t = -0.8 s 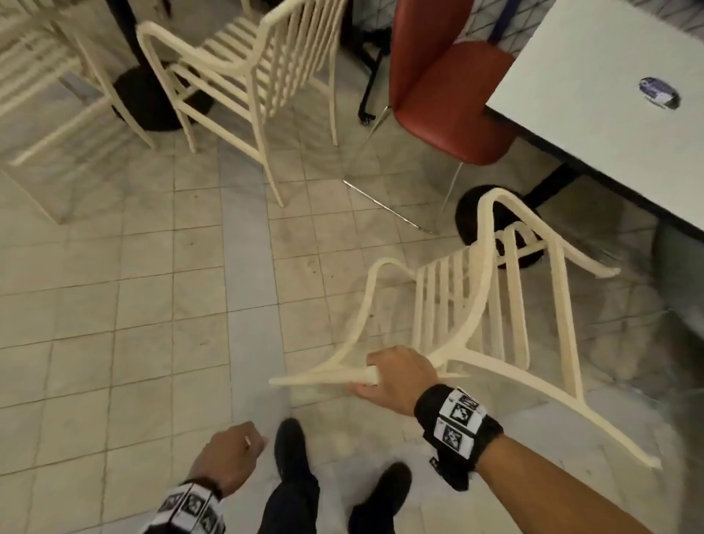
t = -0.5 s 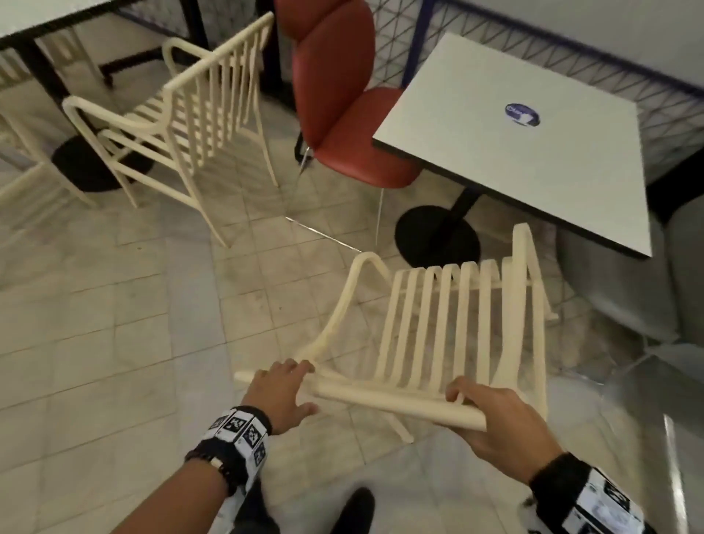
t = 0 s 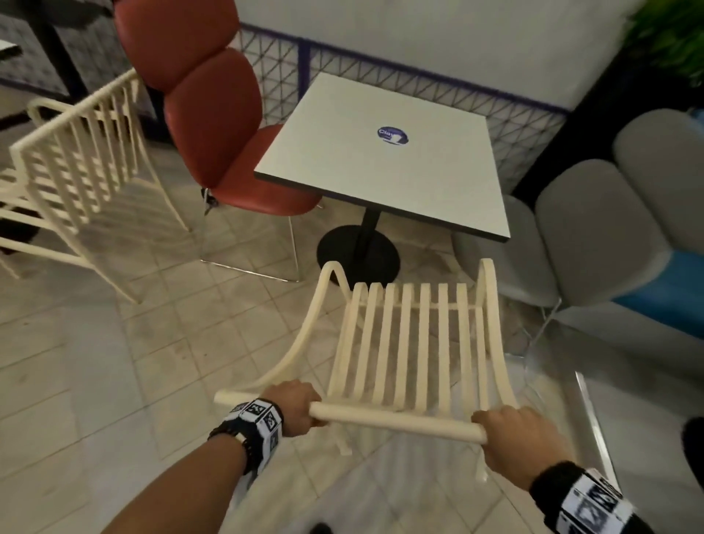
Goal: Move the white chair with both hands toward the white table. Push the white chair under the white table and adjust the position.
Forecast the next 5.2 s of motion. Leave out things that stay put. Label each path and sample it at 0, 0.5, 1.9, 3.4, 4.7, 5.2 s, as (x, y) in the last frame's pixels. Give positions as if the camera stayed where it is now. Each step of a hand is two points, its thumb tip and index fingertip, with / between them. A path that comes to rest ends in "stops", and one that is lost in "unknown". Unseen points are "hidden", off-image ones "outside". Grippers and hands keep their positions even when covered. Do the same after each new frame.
white slatted armchair: (396, 363) (354, 382) (350, 269) (366, 263) (367, 244) (365, 244)
left hand: (328, 423)/(317, 417) (299, 441)/(289, 422) (273, 294)/(277, 289) (296, 294)/(293, 287) (301, 257)/(301, 257) (296, 257)/(296, 255)
right hand: (480, 436)/(471, 428) (447, 479)/(435, 462) (442, 338)/(428, 329) (443, 325)/(437, 316) (440, 294)/(442, 290) (439, 296)/(439, 292)

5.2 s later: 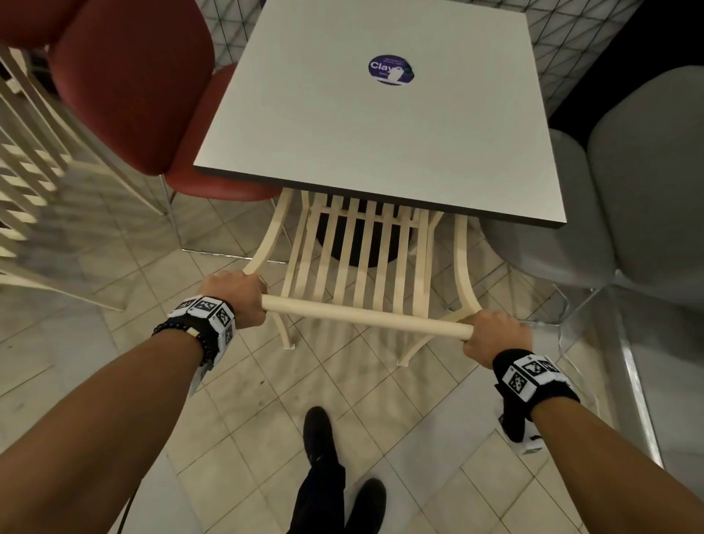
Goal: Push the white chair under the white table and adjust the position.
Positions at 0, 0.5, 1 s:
white slatted armchair: (357, 277) (358, 280) (371, 290)
left hand: (260, 307)/(263, 299) (264, 309)/(261, 303) (304, 400)/(297, 371)
right hand: (467, 340)/(466, 328) (469, 340)/(470, 327) (444, 395)/(453, 360)

